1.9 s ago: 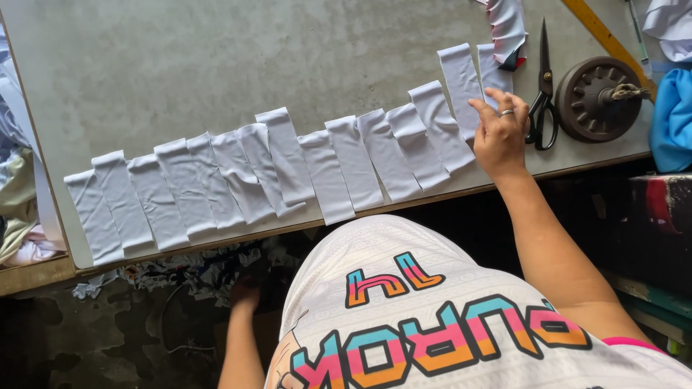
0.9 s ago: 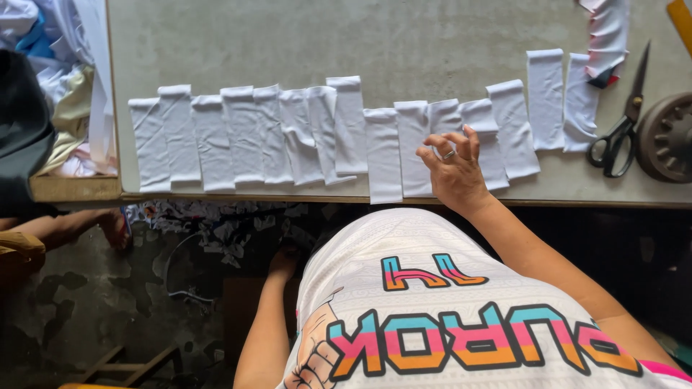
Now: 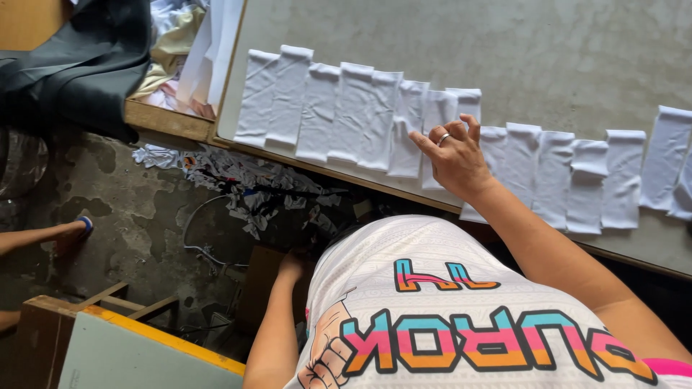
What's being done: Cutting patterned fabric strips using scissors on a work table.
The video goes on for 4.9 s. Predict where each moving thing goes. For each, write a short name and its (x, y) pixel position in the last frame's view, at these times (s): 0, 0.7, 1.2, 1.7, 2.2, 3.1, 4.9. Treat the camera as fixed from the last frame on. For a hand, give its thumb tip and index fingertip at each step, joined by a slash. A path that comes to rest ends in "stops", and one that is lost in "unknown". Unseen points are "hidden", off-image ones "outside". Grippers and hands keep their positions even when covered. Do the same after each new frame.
bunch of short white fabric strips: (476, 135) (476, 135) (476, 135) (476, 135) (455, 147) outside outside
left hand: (306, 263)/(308, 263) (272, 256)/(274, 254) (259, 229)/(261, 225) (240, 96)/(231, 83) (408, 150)/(387, 127) outside (191, 54)/(191, 44)
right hand: (434, 145)/(419, 140) (356, 114)/(353, 120) (305, 117)/(279, 104) (625, 113)/(668, 104) (467, 197)/(487, 199) (616, 32)/outside (494, 77)/(515, 61)

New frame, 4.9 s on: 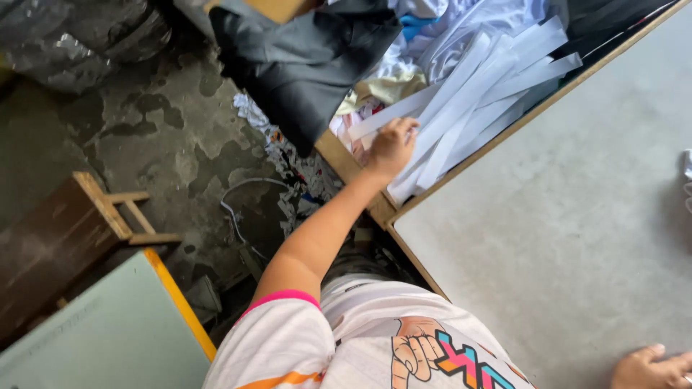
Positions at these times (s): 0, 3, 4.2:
large white fabric with olive side: hidden (667, 318) outside
left hand: (411, 132)/(418, 125) (610, 44)/(612, 30) (469, 203)/(487, 197)

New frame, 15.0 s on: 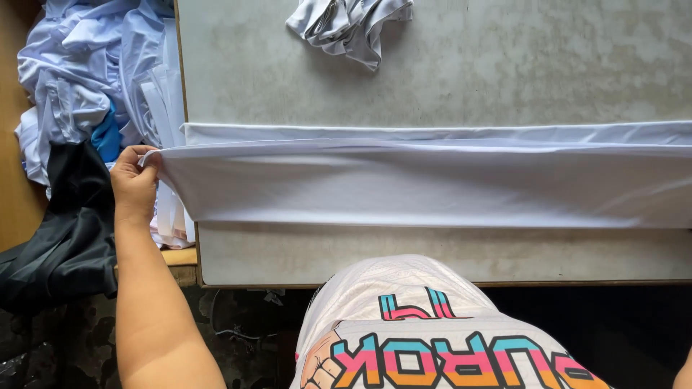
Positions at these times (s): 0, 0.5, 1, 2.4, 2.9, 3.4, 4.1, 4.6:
large white fabric with olive side: (443, 178) (440, 182) (409, 193) (463, 173) (471, 169) (450, 193) (428, 171) (426, 169)
left hand: (157, 151)/(157, 155) (166, 139)/(164, 139) (166, 143)/(163, 136) (226, 157)/(228, 139) (232, 141)/(226, 125) (242, 128)/(232, 109) (291, 185)/(249, 163) (295, 192)/(253, 171)

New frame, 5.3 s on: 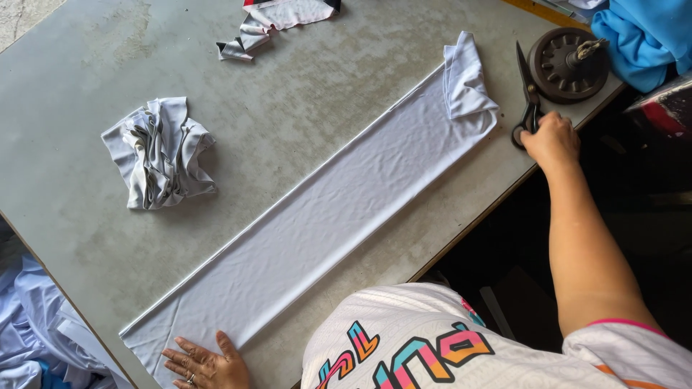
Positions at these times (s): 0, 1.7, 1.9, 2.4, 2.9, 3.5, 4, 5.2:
large white fabric with olive side: (330, 214) (363, 177) (363, 177) (360, 200) (353, 203) (351, 208) (354, 220) (354, 215)
black tailor scissors: (531, 99) (462, 166) (406, 259) (316, 358) outside outside outside outside
left hand: (221, 334)/(175, 342) (147, 355)/(132, 345) (161, 314)/(144, 308) (139, 338)/(135, 350) (123, 346)/(118, 336) outside outside/(180, 388) outside/(173, 381)
right hand: (520, 133)/(542, 123) (452, 148)/(444, 145) (391, 249)/(393, 251) (312, 388)/outside outside outside outside outside

